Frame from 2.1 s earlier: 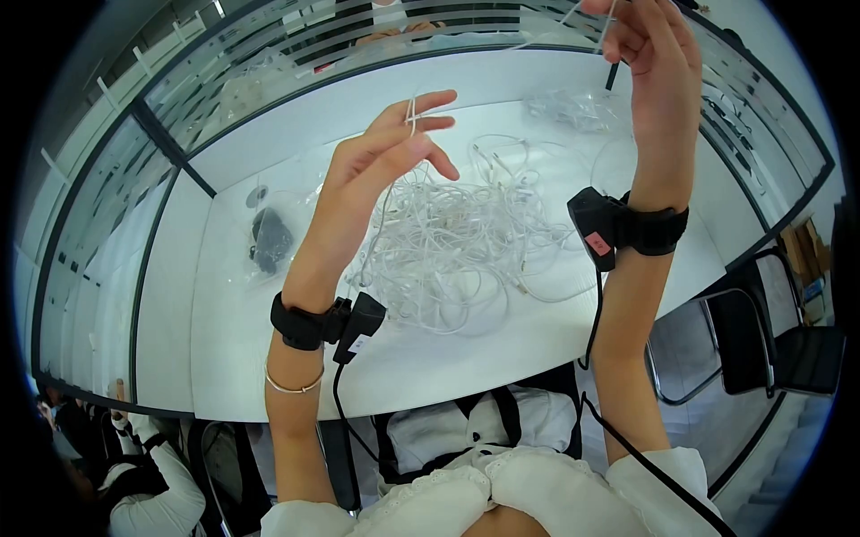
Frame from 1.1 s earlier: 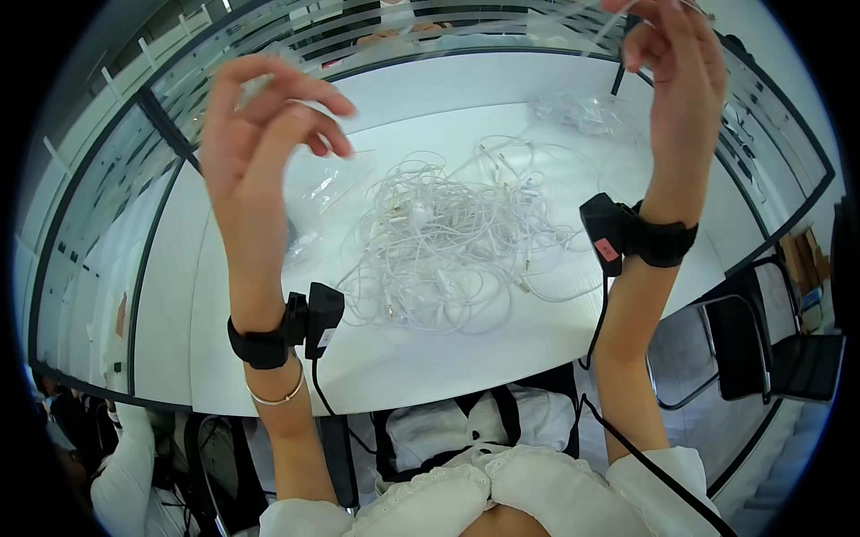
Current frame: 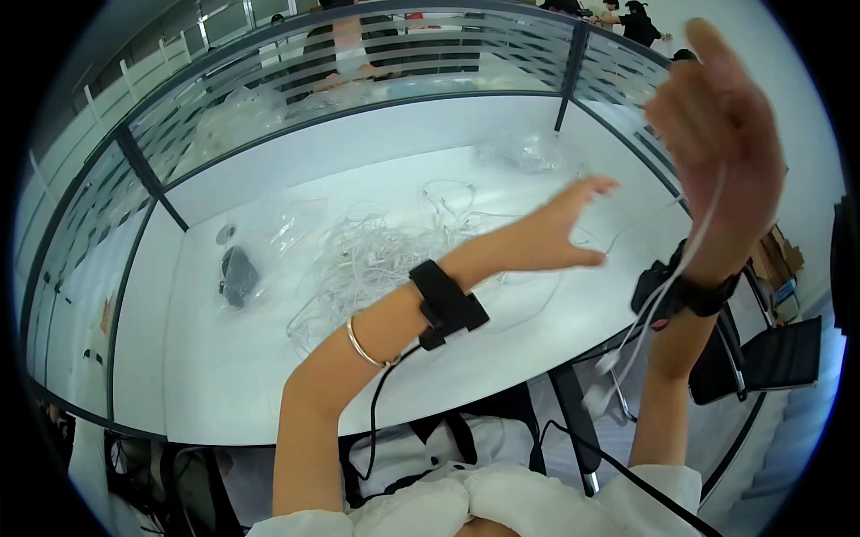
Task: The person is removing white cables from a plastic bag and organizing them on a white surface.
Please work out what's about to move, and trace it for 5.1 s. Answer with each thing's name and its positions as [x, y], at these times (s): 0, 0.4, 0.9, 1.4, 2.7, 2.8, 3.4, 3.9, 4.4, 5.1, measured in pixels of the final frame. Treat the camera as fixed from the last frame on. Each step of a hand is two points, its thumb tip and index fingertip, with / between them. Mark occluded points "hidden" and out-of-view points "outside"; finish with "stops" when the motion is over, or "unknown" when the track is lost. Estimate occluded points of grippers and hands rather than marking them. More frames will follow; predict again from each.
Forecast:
white earphone cable: [699, 235] [668, 157] [400, 159] [353, 187] [331, 192] [328, 194] [346, 239] [328, 252] [368, 232] [285, 142]
left hand: [602, 257]/[614, 194] [443, 130]/[441, 164] [162, 182]/[162, 214] [125, 234]/[127, 257] [157, 255]/[158, 279] [162, 254]/[163, 273] [151, 265]/[164, 266] [187, 284]/[182, 297] [301, 231]/[298, 204] [201, 134]/[206, 174]
right hand: [731, 70]/[710, 85] [677, 115]/[649, 160] [543, 162]/[551, 187] [509, 165]/[522, 188] [496, 148]/[498, 167] [503, 147]/[498, 169] [473, 206]/[460, 211] [475, 208]/[457, 213] [462, 210]/[439, 212] [475, 170]/[452, 163]

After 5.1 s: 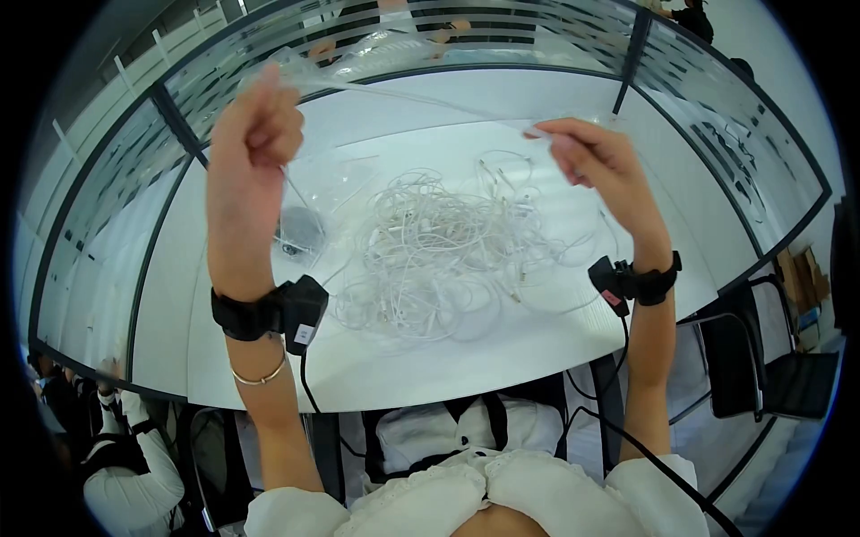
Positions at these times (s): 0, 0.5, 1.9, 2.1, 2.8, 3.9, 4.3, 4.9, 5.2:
white earphone cable: [356, 89] [283, 98] [302, 165] [311, 165] [351, 189] [340, 264] [373, 266] [393, 267] [384, 257]
left hand: [256, 74]/[260, 119] outside/[184, 60] [174, 75]/[185, 125] [181, 109]/[192, 141] [274, 234]/[293, 228] [259, 210]/[276, 244] [345, 237]/[349, 265] [406, 295]/[397, 284] [398, 278]/[404, 296]
right hand: [557, 143]/[533, 133] [432, 198]/[420, 211] [385, 191]/[412, 245] [395, 181]/[417, 229] [430, 164]/[434, 204] [377, 268]/[389, 277] [396, 259]/[397, 250] [382, 267]/[389, 258] [362, 282]/[354, 263]

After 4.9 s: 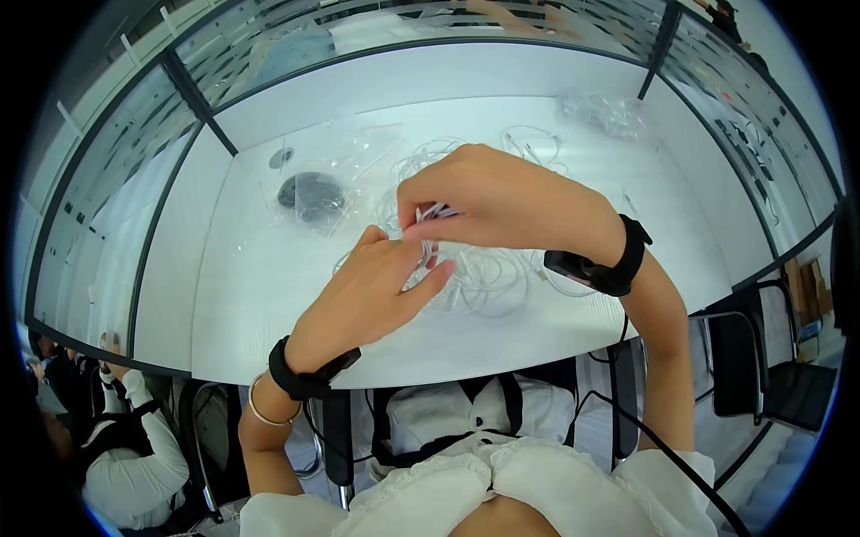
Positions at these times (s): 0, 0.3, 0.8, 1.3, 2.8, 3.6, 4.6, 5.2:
white earphone cable: [427, 235] [419, 224] [380, 230] [390, 219] [416, 225] [394, 219] [403, 222] [410, 223]
left hand: [439, 266]/[429, 254] [431, 248]/[435, 268] [373, 203]/[401, 252] [375, 185]/[413, 225] [399, 201]/[429, 231] [400, 211]/[426, 196] [421, 229]/[439, 206] [407, 206]/[438, 212]
right hand: [419, 235]/[425, 225] [398, 250]/[388, 228] [438, 192]/[415, 122] [443, 223]/[442, 200] [452, 215]/[445, 211] [467, 213]/[460, 195] [470, 192]/[465, 175] [480, 194]/[453, 173]

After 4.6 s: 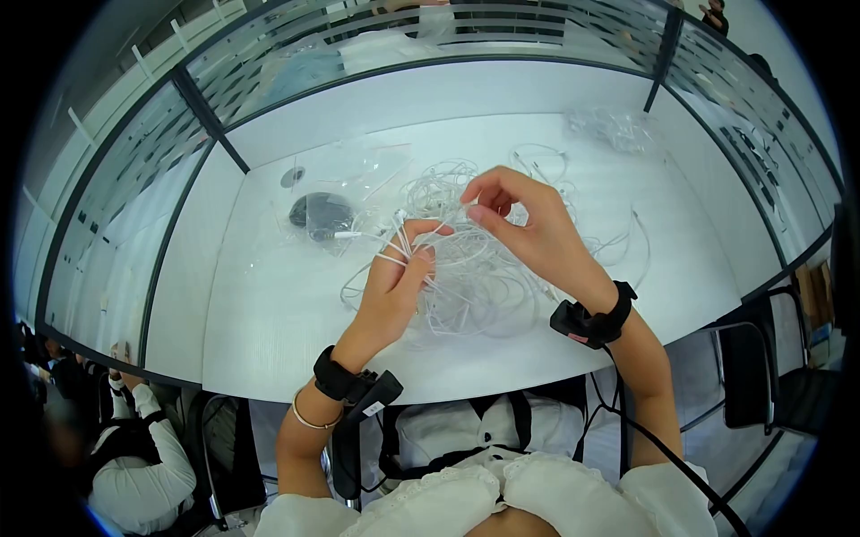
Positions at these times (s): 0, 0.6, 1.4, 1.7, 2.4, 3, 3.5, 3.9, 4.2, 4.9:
white earphone cable: [410, 246] [417, 247] [435, 254] [433, 254] [429, 255] [418, 239] [420, 250] stops
left hand: [428, 252]/[446, 229] [413, 231]/[444, 235] [427, 236]/[459, 256] [426, 237]/[465, 256] [421, 240]/[460, 254] [431, 237]/[450, 243] [440, 250]/[449, 221] [453, 261]/[462, 220] [450, 258]/[468, 224] [436, 242]/[462, 249]
right hand: [475, 216]/[470, 199] [484, 219]/[458, 198] [472, 260]/[462, 235] [473, 241]/[467, 225] [484, 221]/[472, 208] [481, 226]/[451, 187] [486, 208]/[465, 188] [484, 197]/[456, 183] [476, 209]/[456, 188] [495, 202]/[479, 177]

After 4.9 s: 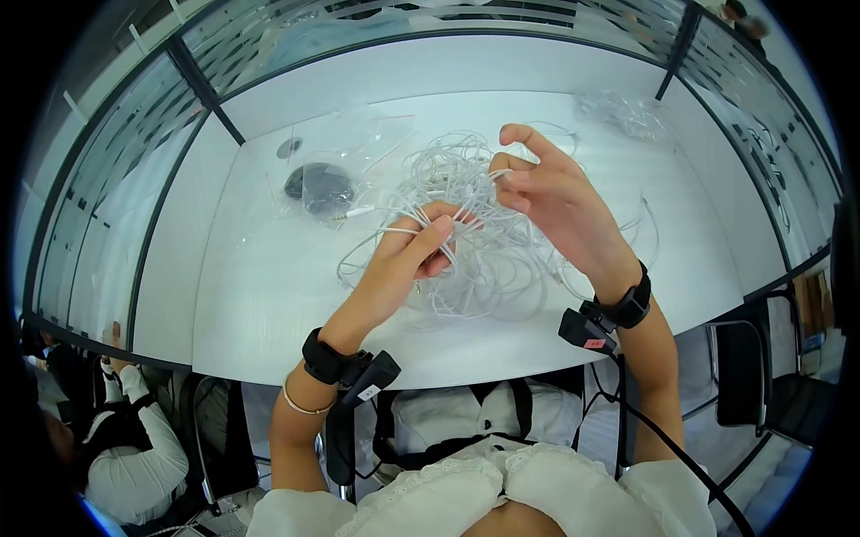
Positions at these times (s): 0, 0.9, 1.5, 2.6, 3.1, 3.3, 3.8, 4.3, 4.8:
white earphone cable: [433, 222] [447, 228] [400, 199] [418, 207] [417, 207] [413, 211] [418, 211] stops
left hand: [447, 216]/[473, 224] [434, 200]/[484, 224] [359, 177]/[408, 163] [387, 185]/[399, 224] [386, 185]/[411, 218] [384, 185]/[414, 213] [401, 192]/[428, 208] [408, 192]/[436, 205] [398, 184]/[429, 198]
right hand: [516, 173]/[498, 146] [508, 173]/[490, 156] [466, 222]/[447, 191] [462, 214]/[449, 209] [468, 214]/[453, 219] [473, 222]/[449, 215] [452, 233]/[453, 219] [451, 228]/[454, 224] [463, 238]/[453, 223]

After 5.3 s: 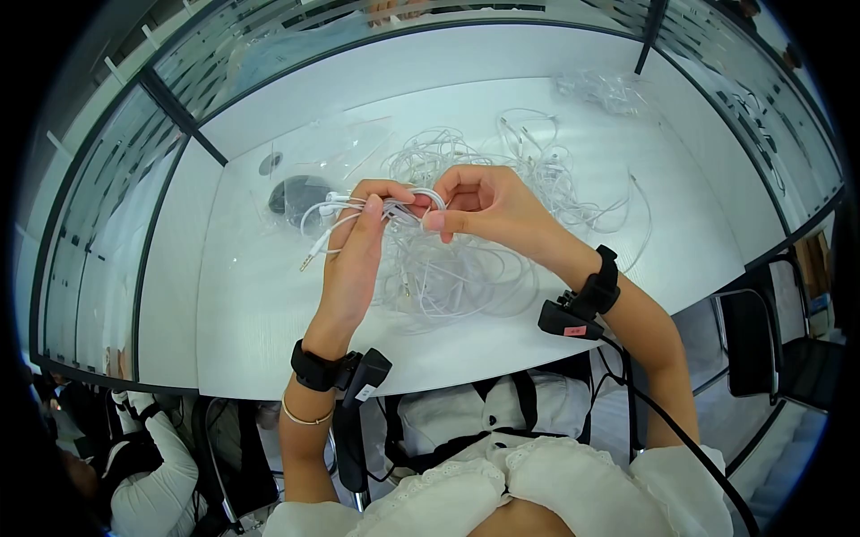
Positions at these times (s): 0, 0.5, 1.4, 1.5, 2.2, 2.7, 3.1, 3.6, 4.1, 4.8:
white earphone cable: [392, 208] [401, 208] [388, 210] [384, 211] [372, 213] [358, 221] [342, 216] [383, 210] [380, 211] [393, 218]
left hand: [374, 195]/[407, 200] [389, 201]/[421, 206] [366, 199]/[402, 196] [359, 198]/[397, 197] [341, 185]/[378, 200] [311, 181]/[339, 212] [270, 177]/[296, 205] [379, 206]/[398, 186] [393, 205]/[378, 206] [373, 198]/[396, 224]
right hand: [430, 224]/[436, 210] [430, 214]/[450, 210] [435, 198]/[436, 195] [441, 190]/[439, 174] [434, 212]/[452, 241] [424, 238]/[460, 263] [410, 235]/[442, 263] [435, 205]/[460, 243] [424, 227]/[447, 246] [430, 220]/[429, 222]

